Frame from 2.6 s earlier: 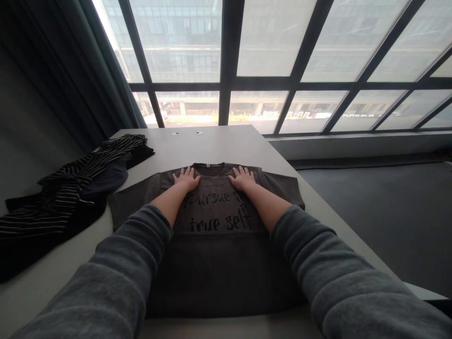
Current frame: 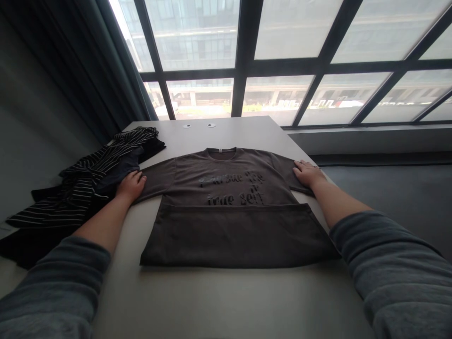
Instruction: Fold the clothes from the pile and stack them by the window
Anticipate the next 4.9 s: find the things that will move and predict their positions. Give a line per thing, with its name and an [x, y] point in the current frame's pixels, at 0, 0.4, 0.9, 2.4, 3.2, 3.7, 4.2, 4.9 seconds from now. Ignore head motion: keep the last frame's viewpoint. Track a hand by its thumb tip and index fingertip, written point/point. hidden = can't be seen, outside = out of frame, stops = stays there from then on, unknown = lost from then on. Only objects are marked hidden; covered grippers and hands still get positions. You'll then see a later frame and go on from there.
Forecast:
dark gray printed T-shirt: [230, 201] [231, 201] [228, 203] [231, 241] [237, 270] [235, 235] [234, 230] [234, 230]

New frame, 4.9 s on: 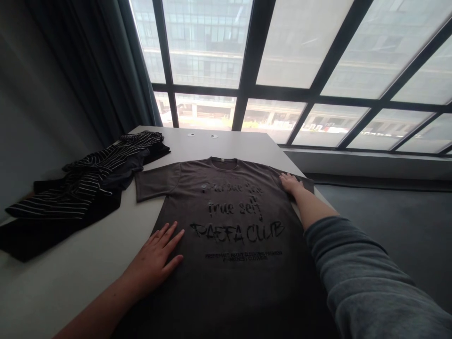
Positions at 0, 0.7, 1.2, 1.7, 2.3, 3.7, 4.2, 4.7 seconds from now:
right hand: [280, 175]/[280, 173] [306, 181]/[311, 182] [310, 182]/[311, 182] [305, 179]/[309, 178] [297, 173]/[290, 165] [257, 186]/[260, 178] [305, 221]/[298, 210] [307, 221]/[298, 211]

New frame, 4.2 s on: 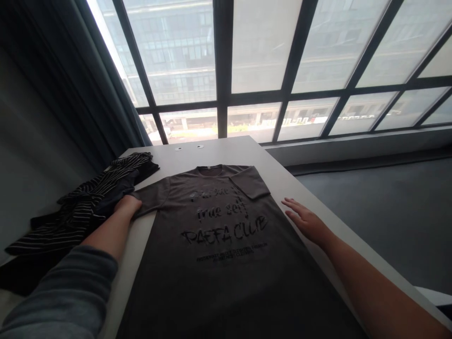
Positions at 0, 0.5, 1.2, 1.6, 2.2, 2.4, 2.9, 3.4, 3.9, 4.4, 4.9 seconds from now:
dark gray printed T-shirt: [223, 235] [225, 237] [226, 237] [225, 237] [225, 237] [225, 237] [225, 237] [225, 237] [213, 247] [206, 247] [215, 244]
left hand: [146, 197]/[138, 197] [150, 186]/[144, 185] [187, 198]/[181, 190] [180, 209]/[177, 200] unknown
right hand: [285, 211]/[279, 202] [285, 211]/[278, 204] [283, 215]/[275, 210] [281, 216]/[273, 212] [281, 217]/[273, 212] [279, 218]/[271, 214] [272, 227]/[262, 216] [269, 249]/[258, 230] [191, 212]/[191, 212] unknown

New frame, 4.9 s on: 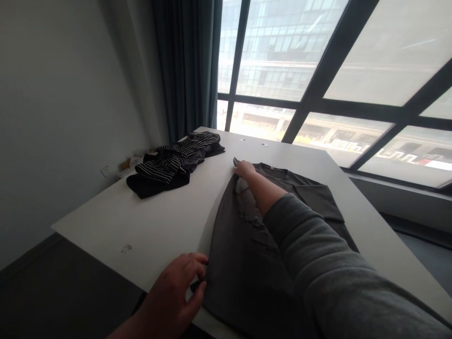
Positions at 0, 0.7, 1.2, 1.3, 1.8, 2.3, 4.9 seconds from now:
dark gray printed T-shirt: [268, 235] [285, 242] [285, 243] [285, 243] [285, 243] [285, 243] [276, 241]
left hand: [197, 281]/[200, 285] [236, 289]/[250, 265] [232, 295]/[250, 270] [231, 294]/[250, 270] [245, 267]/[255, 253] [265, 196]/[260, 187] outside
right hand: [231, 167]/[236, 167] [252, 180]/[255, 174] [248, 182]/[251, 176] [252, 181]/[253, 177] [338, 228]/[330, 218] [337, 248]/[328, 233] [292, 173]/[293, 167]

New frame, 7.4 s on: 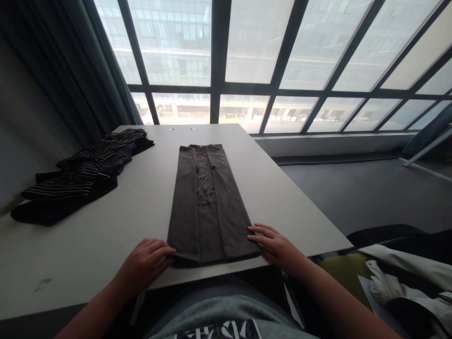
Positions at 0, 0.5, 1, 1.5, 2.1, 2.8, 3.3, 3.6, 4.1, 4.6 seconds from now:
dark gray printed T-shirt: [206, 196] [206, 197] [207, 197] [208, 203] [207, 188] [206, 187] [205, 185] [205, 185] [206, 186] [206, 203]
left hand: [170, 256]/[174, 253] [161, 253]/[176, 246] [167, 248]/[184, 242] [167, 254]/[175, 251] [179, 195]/[178, 192] [173, 196]/[172, 194] [208, 208]/[209, 196] [199, 215]/[201, 200] [173, 225]/[186, 222] [163, 254]/[180, 248]
right hand: [262, 245]/[247, 239] [256, 242]/[239, 230] [249, 238]/[241, 231] [256, 240]/[251, 240] [237, 192]/[235, 192] [237, 190]/[238, 185] [214, 204]/[213, 191] [220, 214]/[214, 199] [248, 216]/[236, 213] [256, 243]/[243, 240]

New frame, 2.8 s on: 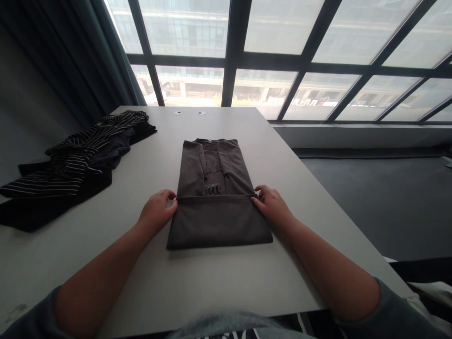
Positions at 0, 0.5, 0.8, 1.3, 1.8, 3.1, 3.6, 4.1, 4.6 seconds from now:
dark gray printed T-shirt: [215, 191] [214, 191] [214, 191] [216, 195] [216, 222] [216, 222] [217, 227] [218, 233] [219, 234]
left hand: [174, 201]/[174, 198] [217, 221]/[218, 205] [205, 229]/[208, 209] [172, 245]/[189, 240] [158, 290]/[180, 282] [191, 150]/[189, 142] [181, 169]/[183, 164] [178, 194]/[188, 194] [194, 187]/[197, 185]
right hand: [254, 198]/[254, 191] [224, 216]/[224, 197] [232, 231]/[224, 210] [269, 239]/[253, 233] [281, 284]/[263, 277] [238, 150]/[238, 147] [252, 168]/[252, 159] [253, 194]/[247, 192] [248, 179]/[245, 180]

